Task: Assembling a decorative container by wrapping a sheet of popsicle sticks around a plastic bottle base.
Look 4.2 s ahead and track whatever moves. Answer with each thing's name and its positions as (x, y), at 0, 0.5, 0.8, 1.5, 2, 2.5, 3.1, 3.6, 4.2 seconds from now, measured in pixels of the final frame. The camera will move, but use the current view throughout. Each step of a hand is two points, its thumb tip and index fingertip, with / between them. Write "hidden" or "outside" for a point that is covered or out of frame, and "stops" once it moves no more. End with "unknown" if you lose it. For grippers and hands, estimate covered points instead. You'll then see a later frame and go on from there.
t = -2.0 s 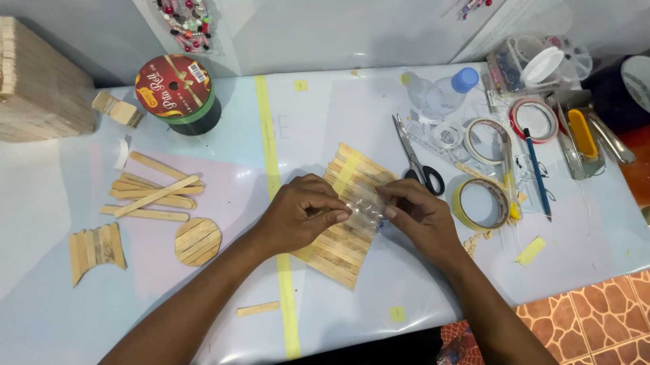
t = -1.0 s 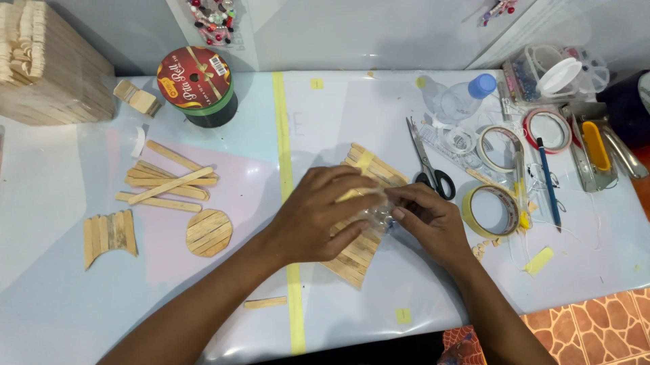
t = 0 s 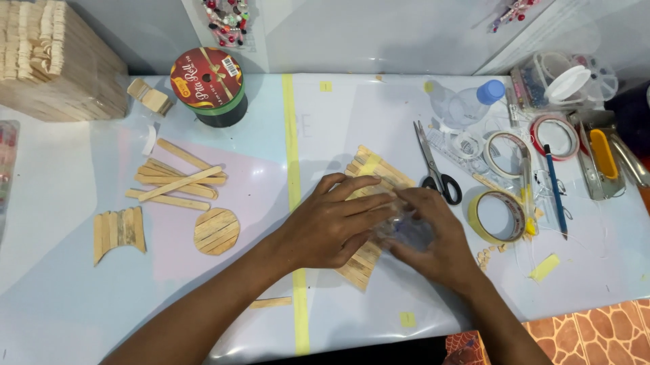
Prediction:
cut clear plastic bottle piece: (398, 223) (395, 208) (393, 211) (387, 213) (392, 213) (404, 215) (404, 208) (422, 187) (398, 199)
left hand: (369, 230)/(395, 214) (343, 236)/(358, 188) (347, 228)/(365, 193) (357, 226)/(365, 173) (357, 224)/(369, 187) (356, 224)/(369, 186) (355, 224)/(368, 186) (356, 224)/(370, 186) (373, 213)/(379, 210)
right hand: (382, 241)/(396, 188) (389, 226)/(398, 185) (382, 230)/(398, 181) (369, 228)/(389, 179) (374, 228)/(393, 183) (380, 227)/(399, 187) (384, 223)/(400, 183) (414, 206)/(431, 167) (394, 222)/(403, 175)

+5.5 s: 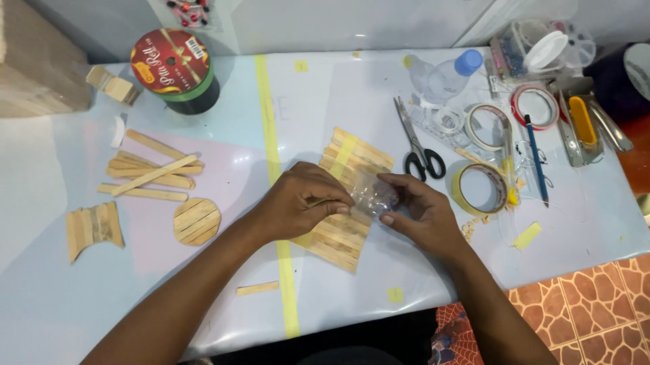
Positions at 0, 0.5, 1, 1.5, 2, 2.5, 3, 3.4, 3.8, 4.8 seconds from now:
right hand: (378, 218)/(380, 177) (380, 212)/(381, 174) (394, 188)/(381, 173) (391, 191)/(379, 175) (391, 193)/(378, 177) (389, 192)/(378, 176) (388, 193)/(376, 176) (389, 192)/(377, 173) (369, 226)/(376, 171) (367, 224)/(373, 173)

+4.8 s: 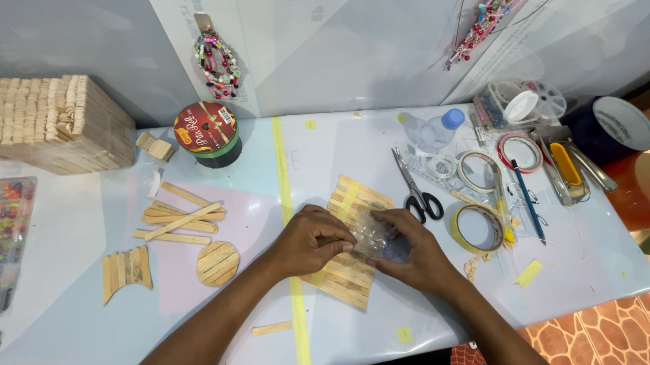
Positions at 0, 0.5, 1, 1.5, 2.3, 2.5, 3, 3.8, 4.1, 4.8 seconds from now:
taped sheet of popsicle sticks: (347, 243) (347, 243) (347, 243) (347, 243) (347, 243) (347, 243) (351, 238) (359, 228) (358, 224) (361, 230)
left hand: (349, 244)/(356, 242) (348, 244)/(355, 242) (348, 244)/(354, 241) (347, 243)/(353, 241) (347, 231)/(350, 229) (344, 254)/(344, 250) (330, 270)/(322, 290) (350, 248)/(346, 259) (357, 251)/(355, 254) (347, 250)/(343, 263)

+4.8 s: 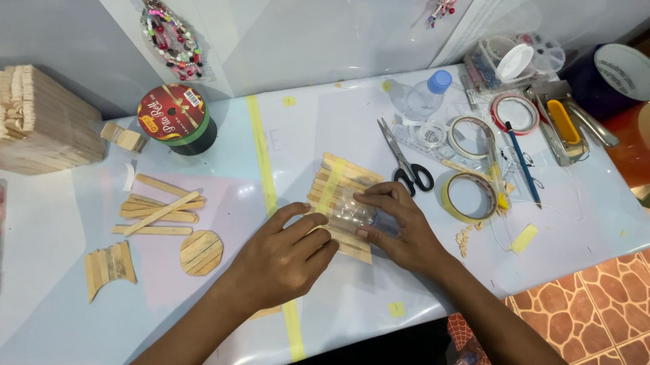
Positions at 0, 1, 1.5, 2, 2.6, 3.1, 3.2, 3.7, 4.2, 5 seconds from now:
taped sheet of popsicle sticks: (343, 211) (349, 207) (350, 209) (350, 205) (346, 203) (348, 198) (349, 202) (339, 197) (320, 172) (318, 176)
cut clear plastic bottle piece: (356, 214) (354, 210) hidden hidden hidden hidden hidden hidden (329, 206) (318, 204)
left hand: (323, 235)/(322, 249) (336, 217)/(341, 213) (337, 212)/(342, 203) (347, 222)/(361, 224) (344, 224)/(359, 219) (353, 220)/(357, 203) (355, 230)/(357, 217) (352, 248)/(343, 221) (319, 208)/(330, 182) (314, 212)/(315, 184)
right hand: (359, 231)/(355, 197) (372, 215)/(356, 201) (377, 214)/(354, 199) (381, 211)/(356, 199) (366, 232)/(364, 211) (364, 233)/(364, 211) (363, 238)/(365, 209) (349, 238)/(369, 196) (364, 221)/(389, 180) (375, 177)/(362, 186)

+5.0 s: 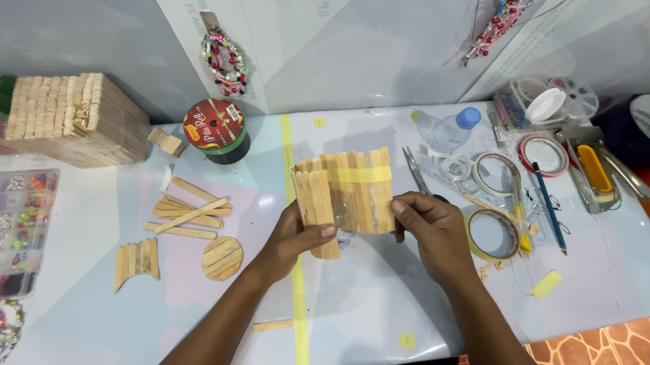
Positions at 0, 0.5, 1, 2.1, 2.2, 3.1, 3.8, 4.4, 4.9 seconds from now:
taped sheet of popsicle sticks: (343, 196) (338, 198) (330, 199) (312, 200) (309, 199) (321, 188) (323, 187) (318, 194) (321, 189)
cut clear plastic bottle piece: (343, 223) (344, 223) hidden (323, 218) (322, 219) (318, 213) (311, 208) (312, 209) (323, 203)
left hand: (340, 230)/(342, 204) (342, 228)/(340, 205) (345, 225)/(339, 189) (313, 209)/(325, 182) (309, 207)/(324, 183) (298, 206)/(314, 178) (288, 196)/(306, 189) (291, 207)/(308, 174) (319, 213)/(315, 182)
right hand: (399, 203)/(386, 210) (393, 206)/(382, 220) (368, 213)/(360, 220) (334, 246)/(343, 225) (336, 243)/(342, 227) (366, 223)/(365, 229) (368, 222)/(372, 229) (355, 239)/(361, 246) (352, 230)/(356, 228)

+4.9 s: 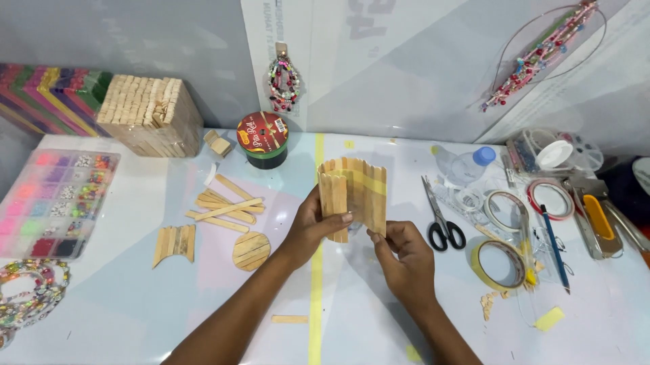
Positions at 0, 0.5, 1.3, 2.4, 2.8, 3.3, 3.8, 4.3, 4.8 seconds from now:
taped sheet of popsicle sticks: (352, 197) (375, 214) (376, 208) (374, 212) (374, 220) (374, 226) (368, 223) stops
cut clear plastic bottle piece: (353, 208) (369, 217) (371, 221) (367, 231) (365, 233) (356, 233) (357, 248) (352, 245) (354, 242)
left hand: (350, 215)/(348, 190) (367, 248)/(360, 180) (364, 224)/(361, 187) (359, 223)/(370, 186) (364, 227)/(375, 195) (357, 220)/(367, 208) (369, 229)/(378, 216) (369, 228)/(373, 208) (363, 214)/(376, 207)
right hand: (375, 237)/(379, 236) (392, 234)/(393, 222) (425, 215)/(400, 209) (400, 235)/(385, 233) (411, 235)/(386, 244) (410, 251)/(389, 262) (384, 242)/(370, 256) (366, 247)/(374, 249) (366, 240)/(372, 243)

